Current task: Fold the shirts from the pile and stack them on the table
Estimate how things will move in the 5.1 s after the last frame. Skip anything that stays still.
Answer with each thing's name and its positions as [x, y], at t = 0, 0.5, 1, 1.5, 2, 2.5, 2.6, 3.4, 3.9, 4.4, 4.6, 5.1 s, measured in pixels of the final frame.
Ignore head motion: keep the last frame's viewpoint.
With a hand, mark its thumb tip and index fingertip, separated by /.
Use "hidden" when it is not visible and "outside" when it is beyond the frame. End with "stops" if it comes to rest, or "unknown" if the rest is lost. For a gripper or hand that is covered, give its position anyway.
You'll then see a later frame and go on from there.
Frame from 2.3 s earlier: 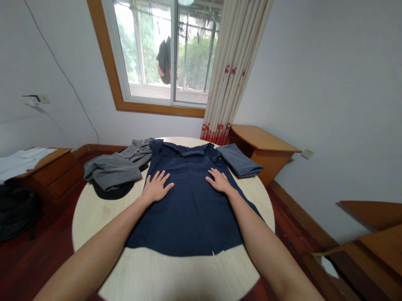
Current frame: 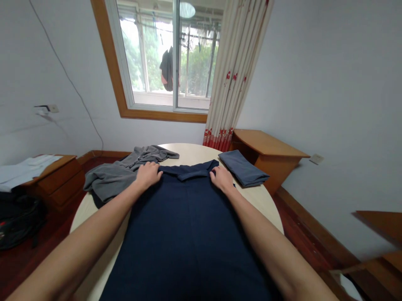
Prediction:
navy short-sleeved shirt: [188, 224] [190, 217] [192, 215] [190, 214] [191, 202] [188, 208] [189, 212] [190, 205] [185, 216] [184, 203] [184, 207] [187, 209]
left hand: [163, 173]/[159, 169] [150, 158]/[147, 159] unknown
right hand: [210, 174]/[212, 172] [227, 168]/[228, 168] [243, 158]/[243, 158] [215, 172]/[208, 166] [203, 155]/[202, 155] [194, 179]/[195, 173] [196, 180]/[198, 174] [199, 174]/[201, 169] [190, 188]/[192, 180] [189, 176]/[191, 171] [191, 179]/[192, 176] [194, 186]/[193, 180]

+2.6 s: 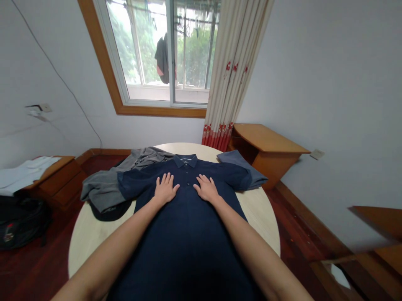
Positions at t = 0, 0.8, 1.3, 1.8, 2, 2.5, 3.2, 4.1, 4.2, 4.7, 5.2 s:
navy short-sleeved shirt: [187, 216] [188, 210] [183, 221] [182, 207] [183, 211] [186, 214] [184, 218] stops
left hand: [178, 184]/[174, 176] [176, 191]/[175, 181] [177, 198]/[174, 187] [174, 185]/[173, 176] [174, 185]/[172, 177] [175, 196]/[176, 190] [174, 197]/[176, 192] [182, 198]/[181, 188] [181, 197]/[181, 187] [175, 206]/[175, 196] [174, 191]/[173, 182]
right hand: [194, 184]/[196, 177] [197, 177]/[199, 171] [188, 193]/[190, 184] [186, 180]/[189, 174] [189, 184]/[190, 179] [192, 191]/[191, 184] [194, 194]/[194, 187] [188, 196]/[189, 186] [187, 194]/[188, 184] [202, 203]/[203, 193] [193, 188]/[194, 180]

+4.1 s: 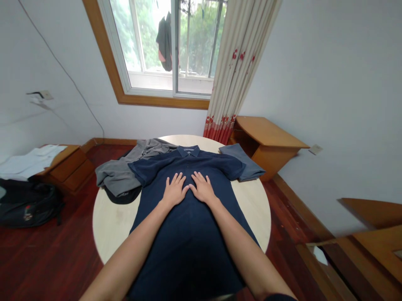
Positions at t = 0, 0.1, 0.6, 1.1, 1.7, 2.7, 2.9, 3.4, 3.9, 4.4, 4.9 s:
left hand: [187, 187]/[185, 178] [186, 185]/[185, 177] [181, 193]/[180, 185] [179, 180]/[178, 173] [177, 185]/[176, 177] [173, 184]/[172, 180] [173, 185]/[172, 180] [156, 166]/[154, 164] [141, 165]/[137, 167] [138, 157]/[134, 158] [174, 160]/[174, 159]
right hand: [192, 185]/[193, 176] [192, 183]/[192, 175] [204, 191]/[205, 183] [197, 178]/[198, 171] [204, 182]/[205, 175] [207, 185]/[207, 176] [208, 184]/[208, 176] [231, 161]/[231, 159] [238, 162]/[241, 161] [245, 160]/[248, 159] [213, 158]/[215, 154]

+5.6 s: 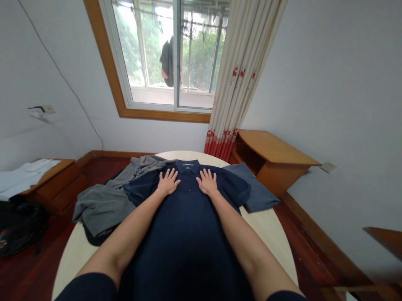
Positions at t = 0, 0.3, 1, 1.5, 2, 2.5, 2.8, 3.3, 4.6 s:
navy short-sleeved shirt: [188, 224] [188, 234] [188, 234] [186, 235] [188, 230] stops
crumpled gray garment: [112, 197] [112, 197] [112, 197] [112, 197] [112, 197] [112, 197] [109, 196] [109, 190] [115, 191]
left hand: [180, 179]/[178, 172] [182, 207]/[180, 196] [166, 232]/[165, 217] [148, 194]/[145, 191] [136, 178]/[130, 179] [156, 176]/[157, 181] [146, 188]/[141, 180] [141, 179]/[133, 174] [163, 195]/[158, 186]
right hand: [197, 177]/[200, 171] [195, 201]/[197, 191] [219, 219]/[219, 209] [209, 211]/[210, 201] [206, 206]/[204, 201] [206, 208]/[203, 204] stops

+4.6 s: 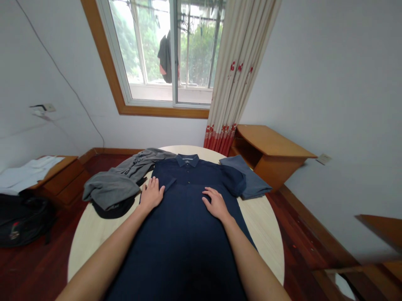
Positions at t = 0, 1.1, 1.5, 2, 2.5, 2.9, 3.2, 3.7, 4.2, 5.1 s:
left hand: [164, 186]/[158, 178] [155, 187]/[156, 182] [157, 188]/[158, 184] [159, 190]/[158, 184] [159, 190]/[158, 184] [160, 190]/[158, 183] [170, 193]/[167, 184] [171, 186]/[168, 178] [161, 166]/[161, 169] [172, 164]/[170, 160]

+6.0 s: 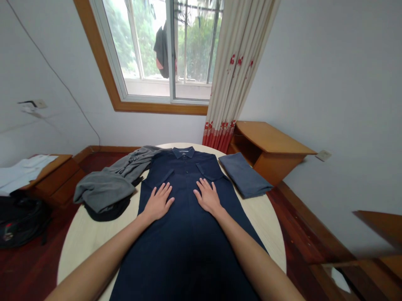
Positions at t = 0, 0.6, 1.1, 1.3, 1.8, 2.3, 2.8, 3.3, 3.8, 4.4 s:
navy short-sleeved shirt: [186, 211] [186, 211] [187, 212] [192, 214] [197, 218] [198, 212] stops
left hand: [172, 198]/[173, 188] [147, 230]/[143, 215] [138, 260]/[138, 233] [168, 260]/[166, 225] [176, 206]/[176, 207] [176, 170]/[174, 165] [179, 174]/[177, 167] [182, 289]/[190, 255] [180, 184]/[178, 176] [180, 167]/[175, 161]
right hand: [196, 190]/[197, 182] [208, 207]/[208, 197] [207, 207]/[208, 197] [207, 207]/[209, 197] [205, 210]/[203, 201] [202, 209]/[200, 199] [200, 203]/[199, 194] stops

